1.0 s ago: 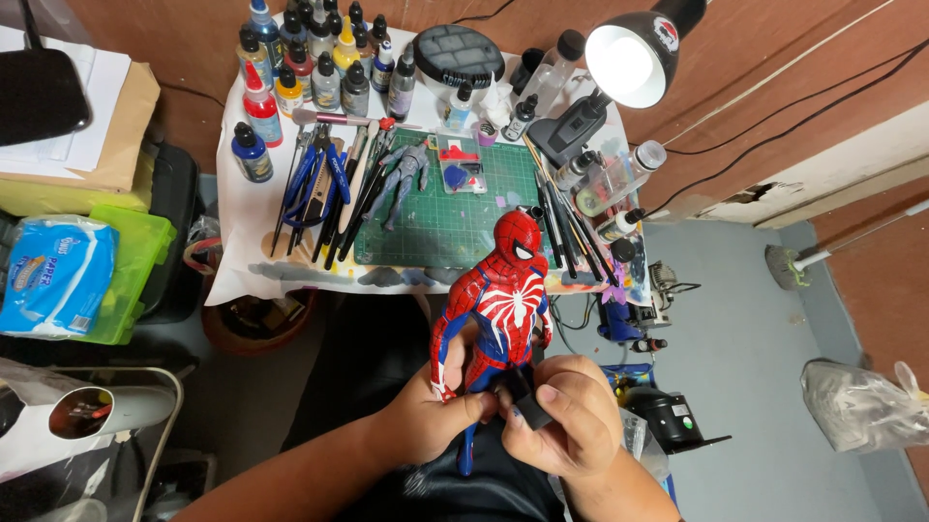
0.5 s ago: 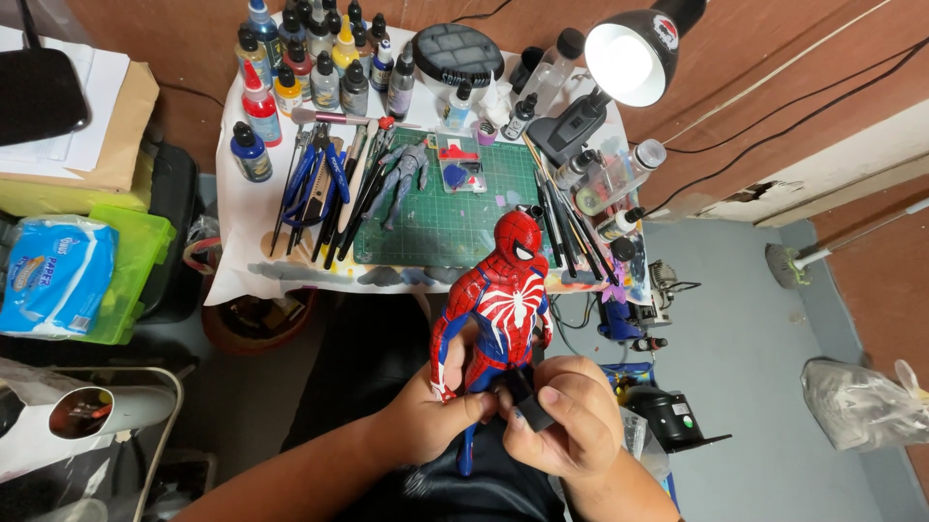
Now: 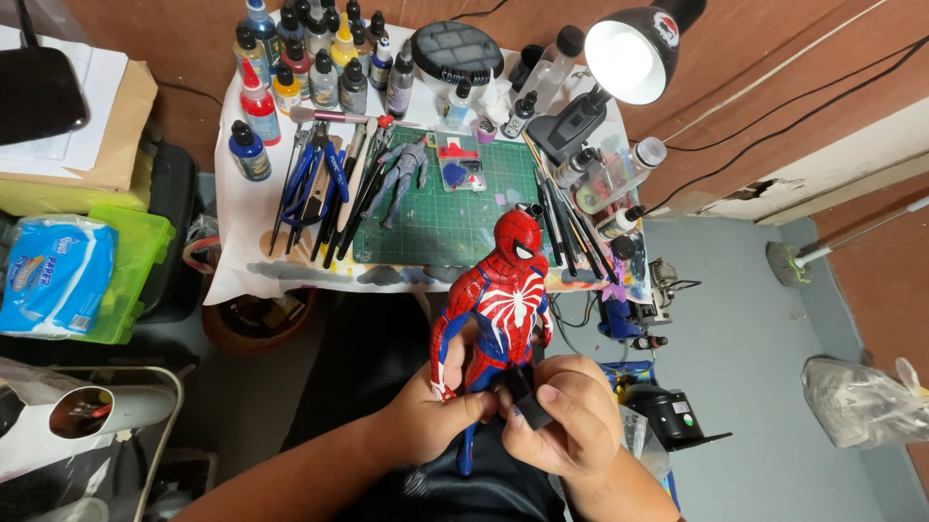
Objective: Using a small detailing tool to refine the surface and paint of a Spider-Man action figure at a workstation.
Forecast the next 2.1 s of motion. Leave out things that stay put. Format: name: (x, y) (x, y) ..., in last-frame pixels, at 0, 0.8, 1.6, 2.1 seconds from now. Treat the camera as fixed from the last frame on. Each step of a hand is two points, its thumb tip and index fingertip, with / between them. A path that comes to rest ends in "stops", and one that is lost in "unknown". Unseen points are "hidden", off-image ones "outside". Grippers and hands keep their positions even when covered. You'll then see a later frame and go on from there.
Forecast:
small black detailing tool: (528, 400) (551, 410) stops
left hand: (498, 401)/(503, 323) (499, 401)/(516, 343) (500, 400)/(518, 343) (502, 401)/(513, 337)

